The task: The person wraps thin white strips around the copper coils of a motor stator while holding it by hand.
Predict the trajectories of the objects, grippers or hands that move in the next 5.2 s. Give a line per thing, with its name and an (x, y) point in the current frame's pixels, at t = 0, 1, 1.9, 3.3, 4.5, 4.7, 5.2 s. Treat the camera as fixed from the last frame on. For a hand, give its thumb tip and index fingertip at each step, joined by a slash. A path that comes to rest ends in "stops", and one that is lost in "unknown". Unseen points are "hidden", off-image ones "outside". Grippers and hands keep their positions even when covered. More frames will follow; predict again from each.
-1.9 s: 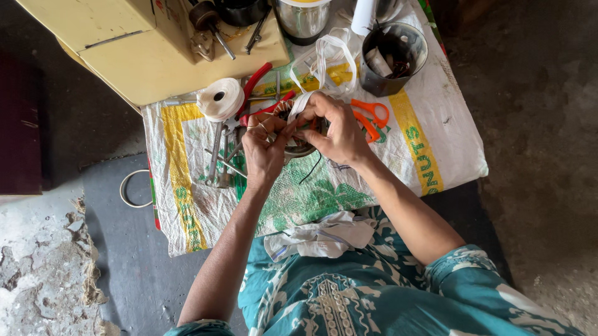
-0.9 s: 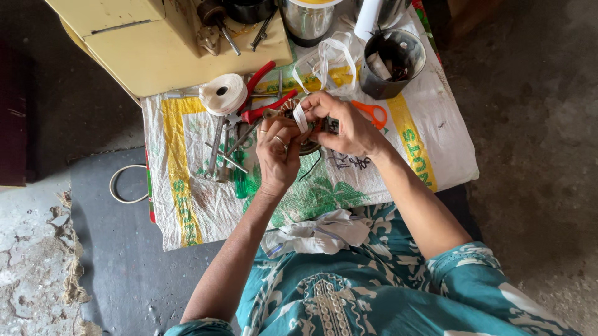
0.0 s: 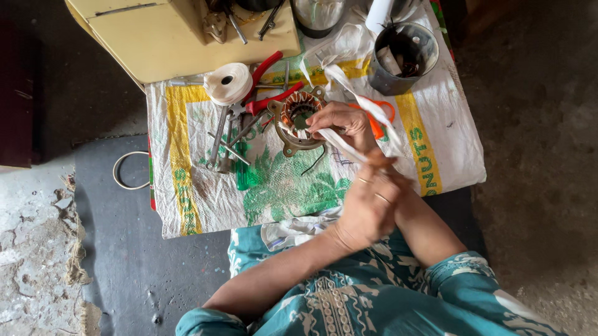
long thin white strip: (364, 131) (357, 160) (358, 142) (360, 191) (379, 156) (354, 121) (327, 71)
left hand: (395, 200)/(408, 182) (312, 142)/(295, 116) (314, 147)/(306, 123) (311, 142)/(309, 142) (304, 140)/(309, 138) stops
right hand: (316, 136)/(313, 129) (314, 110)/(310, 113) (310, 114)/(310, 120) (333, 153)/(323, 143) (334, 216)/(315, 250) (338, 153)/(339, 157) (318, 80)/(323, 75)

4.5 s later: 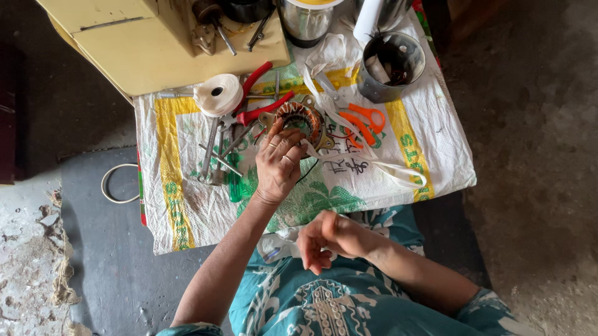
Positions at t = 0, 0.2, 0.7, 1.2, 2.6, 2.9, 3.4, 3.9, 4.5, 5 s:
long thin white strip: (374, 163) (348, 129) (320, 78) (340, 141) (356, 155) (350, 135) (363, 154) (350, 121) (358, 147) (353, 138)
right hand: (331, 225)/(314, 259) (333, 161)/(335, 164) (311, 87)/(315, 83) (356, 211)/(355, 202) (349, 103)/(346, 101) (339, 80)/(341, 80) (338, 78)/(334, 87) (350, 101)/(356, 102) (339, 109)/(338, 103) (359, 107)/(356, 110)

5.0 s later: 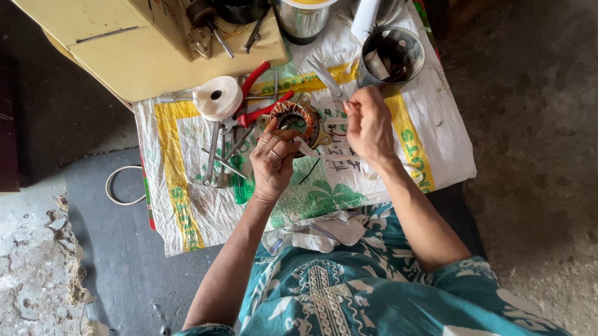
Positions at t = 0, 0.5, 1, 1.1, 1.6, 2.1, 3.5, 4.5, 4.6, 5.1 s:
long thin white strip: (350, 135) (368, 143) (365, 137) (365, 135) (368, 138) (370, 139) (358, 138) (349, 166) stops
left hand: (293, 145)/(296, 145) (294, 145)/(296, 144) (285, 142)/(287, 142) (283, 142)/(285, 142) (283, 142)/(286, 140) (284, 143)/(287, 141) (304, 148)/(309, 146) stops
right hand: (355, 104)/(353, 107) (318, 165)/(321, 163) (336, 165)/(338, 168) (338, 148)/(345, 155) (317, 150)/(327, 157) (318, 149)/(325, 157) (330, 158)/(320, 150) (314, 137)/(315, 142) (310, 132)/(315, 141) (313, 127)/(303, 126)

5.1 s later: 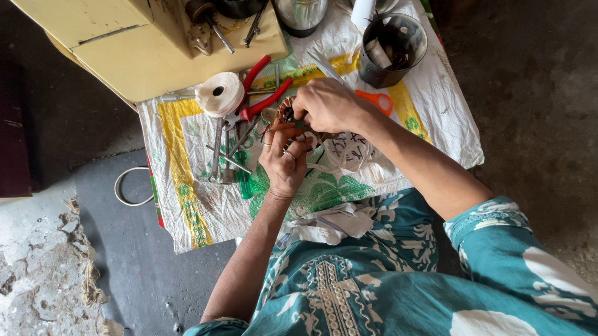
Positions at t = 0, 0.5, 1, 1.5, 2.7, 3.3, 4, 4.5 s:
long thin white strip: (353, 156) (353, 157) (351, 157) (323, 97) hidden (352, 73) (342, 82) (342, 84)
right hand: (311, 120)/(300, 119) (290, 119)/(296, 119) (280, 121)/(291, 119) (362, 2)/(365, 13) unknown

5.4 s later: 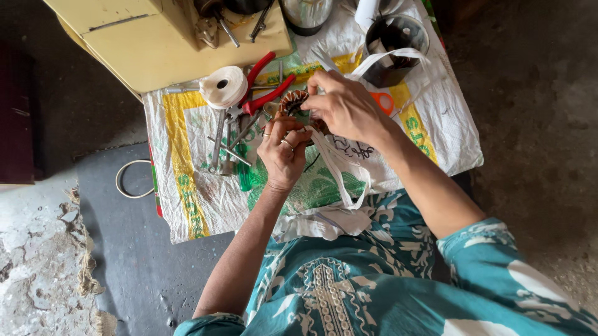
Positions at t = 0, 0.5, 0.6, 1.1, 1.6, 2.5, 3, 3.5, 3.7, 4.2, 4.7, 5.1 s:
long thin white strip: (341, 173) (300, 97) (300, 83) (328, 71) (329, 76) (331, 77) (333, 72) (336, 63) (330, 76) (295, 103) (335, 83) (352, 93)
right hand: (317, 112)/(308, 110) (292, 56)/(293, 65) (306, 28)/(302, 38) (352, 71)/(356, 56) (326, 157)/(325, 155) (336, 160)/(336, 163) (342, 127)/(339, 120) (308, 106)/(311, 109) (297, 99)/(306, 95) (278, 86)/(285, 83) (354, 71)/(353, 68) (319, 150)/(318, 144)

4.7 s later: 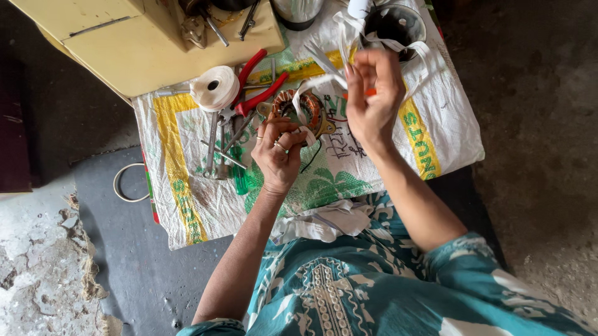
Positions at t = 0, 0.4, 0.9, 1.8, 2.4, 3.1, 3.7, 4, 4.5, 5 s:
long thin white strip: (329, 79) (347, 89) stops
right hand: (348, 66)/(347, 63) (316, 148)/(315, 142) (325, 151)/(324, 148) (326, 146)/(319, 146) (314, 143)/(313, 139) (323, 141)/(324, 142) (322, 138)/(322, 140) (330, 137)/(323, 135) (313, 149)/(315, 147) (317, 149)/(322, 146)

